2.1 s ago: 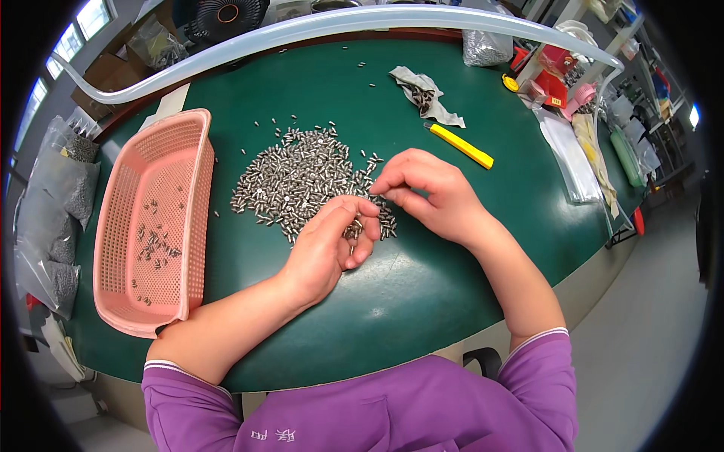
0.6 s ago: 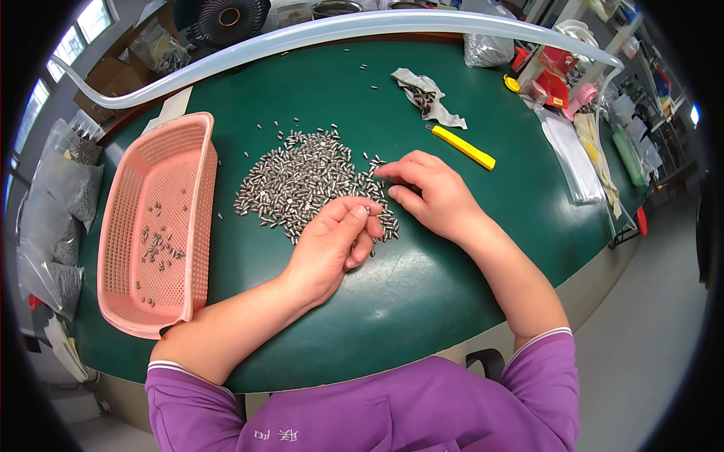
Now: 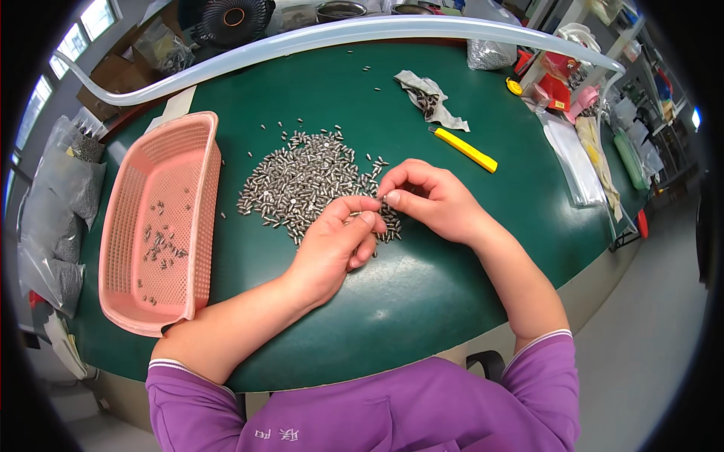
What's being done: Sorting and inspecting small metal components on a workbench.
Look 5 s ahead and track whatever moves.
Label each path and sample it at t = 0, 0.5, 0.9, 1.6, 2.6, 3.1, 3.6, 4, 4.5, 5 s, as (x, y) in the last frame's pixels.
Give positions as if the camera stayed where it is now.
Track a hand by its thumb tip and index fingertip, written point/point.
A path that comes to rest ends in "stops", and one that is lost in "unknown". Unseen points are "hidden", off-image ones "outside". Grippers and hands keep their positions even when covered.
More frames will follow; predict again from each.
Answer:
right hand: (389, 198)/(386, 194) (396, 194)/(388, 185) (397, 193)/(395, 186) (399, 199)/(394, 186) (389, 206)/(387, 201) (402, 205)/(397, 197) (400, 198)/(397, 189) (385, 210)/(377, 201) (404, 205)/(399, 198) (385, 218)/(382, 207)

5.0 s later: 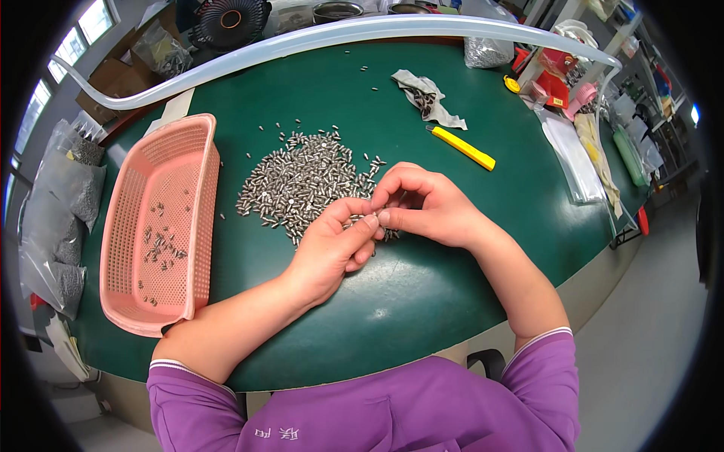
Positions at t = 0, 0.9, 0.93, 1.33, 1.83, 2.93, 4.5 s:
small metal pin: hidden (380, 200) (380, 200) (377, 212) (365, 213) hidden hidden
left hand: (371, 215)/(377, 211) (368, 213)/(376, 210) (370, 215)/(376, 210) (370, 213)/(375, 213) (360, 209)/(374, 216) (368, 214)/(370, 212) (358, 206)/(376, 215)
right hand: (382, 217)/(379, 206) (396, 203)/(393, 195) (395, 205)/(392, 196) (388, 214)/(385, 201) (398, 210)/(393, 201) (389, 208)/(390, 200) (409, 219)/(405, 208)

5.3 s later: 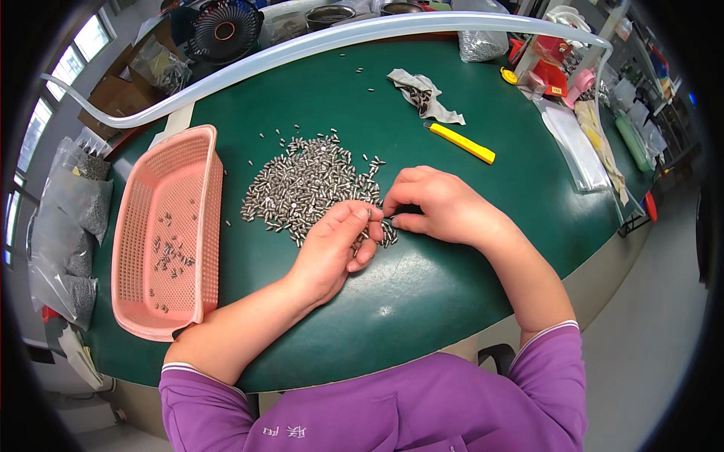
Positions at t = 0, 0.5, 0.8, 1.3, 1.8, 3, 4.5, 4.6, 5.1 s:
left hand: (363, 209)/(378, 215) (370, 214)/(378, 211) (369, 214)/(377, 210) (359, 208)/(378, 212) (363, 210)/(371, 209) (363, 209)/(375, 213) (362, 208)/(377, 213) (360, 207)/(377, 212) (349, 202)/(371, 211)
right hand: (403, 223)/(398, 210) (386, 207)/(385, 199) (383, 213)/(375, 207) (394, 214)/(391, 204) (392, 205)/(391, 195) (379, 212)/(379, 203) (393, 196)/(387, 186) stops

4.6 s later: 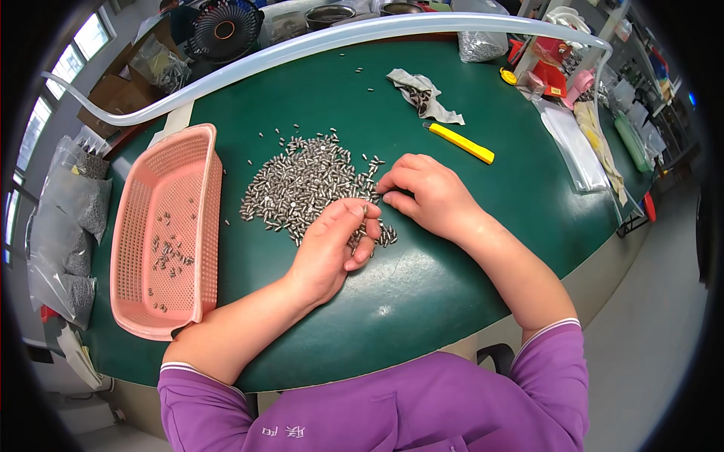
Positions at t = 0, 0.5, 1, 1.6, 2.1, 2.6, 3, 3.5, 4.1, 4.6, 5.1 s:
right hand: (393, 198)/(389, 188) (392, 201)/(388, 190) (400, 191)/(394, 184) (382, 205)/(378, 196) (391, 199)/(391, 190) (391, 197)/(388, 189) (377, 206)/(375, 199) (397, 185)/(392, 173) (388, 197)/(386, 190) (388, 200)/(387, 191) (395, 200)/(386, 190)

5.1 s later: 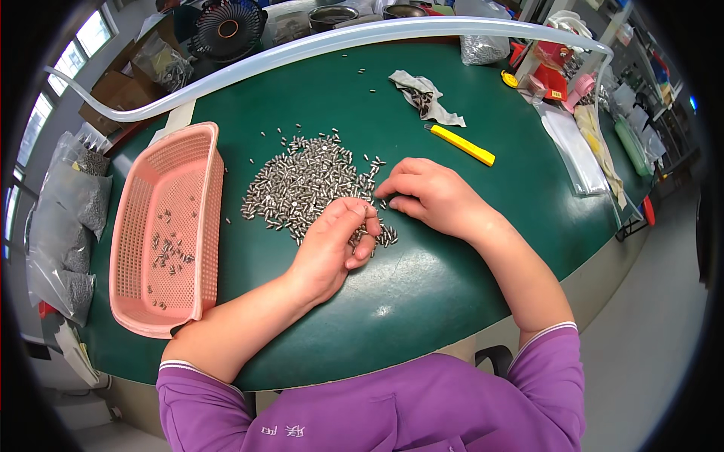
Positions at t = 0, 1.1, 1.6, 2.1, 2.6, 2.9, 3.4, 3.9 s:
small metal pin: hidden (377, 200) (364, 211) hidden hidden hidden hidden hidden
right hand: (396, 201)/(388, 191) (384, 206)/(381, 195) (393, 216)/(387, 206) (382, 213)/(381, 206) (407, 230)/(400, 215) (399, 229)/(395, 216) (390, 219)/(391, 209) (389, 212)/(378, 200)

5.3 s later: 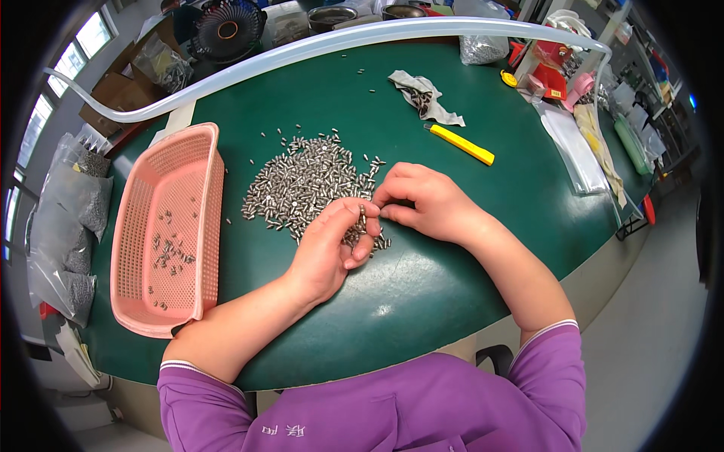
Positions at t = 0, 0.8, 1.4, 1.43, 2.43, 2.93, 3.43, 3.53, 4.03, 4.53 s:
left hand: (354, 205)/(373, 209) (370, 215)/(372, 212) (348, 203)/(364, 209) (348, 203)/(365, 209) (361, 207)/(372, 212) (347, 200)/(369, 209) (351, 201)/(368, 210) (353, 203)/(369, 210) (362, 208)/(371, 211) (359, 209)/(371, 211)
right hand: (390, 214)/(383, 204) (389, 207)/(387, 199) (385, 212)/(379, 201) (385, 212)/(379, 202) (384, 201)/(377, 190) (388, 208)/(386, 198) (395, 200)/(391, 192) (393, 197)/(389, 190) (392, 191)/(377, 167) (393, 185)/(370, 171)

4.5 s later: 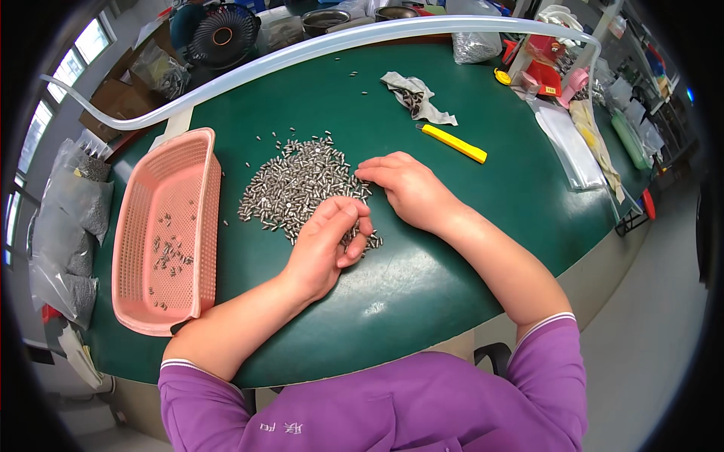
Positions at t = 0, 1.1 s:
handful of small metal pins: (350, 233) (303, 236)
left hand: (351, 209)/(363, 211) (293, 208)/(311, 213)
right hand: (386, 185)/(363, 172) (423, 141)/(421, 142)

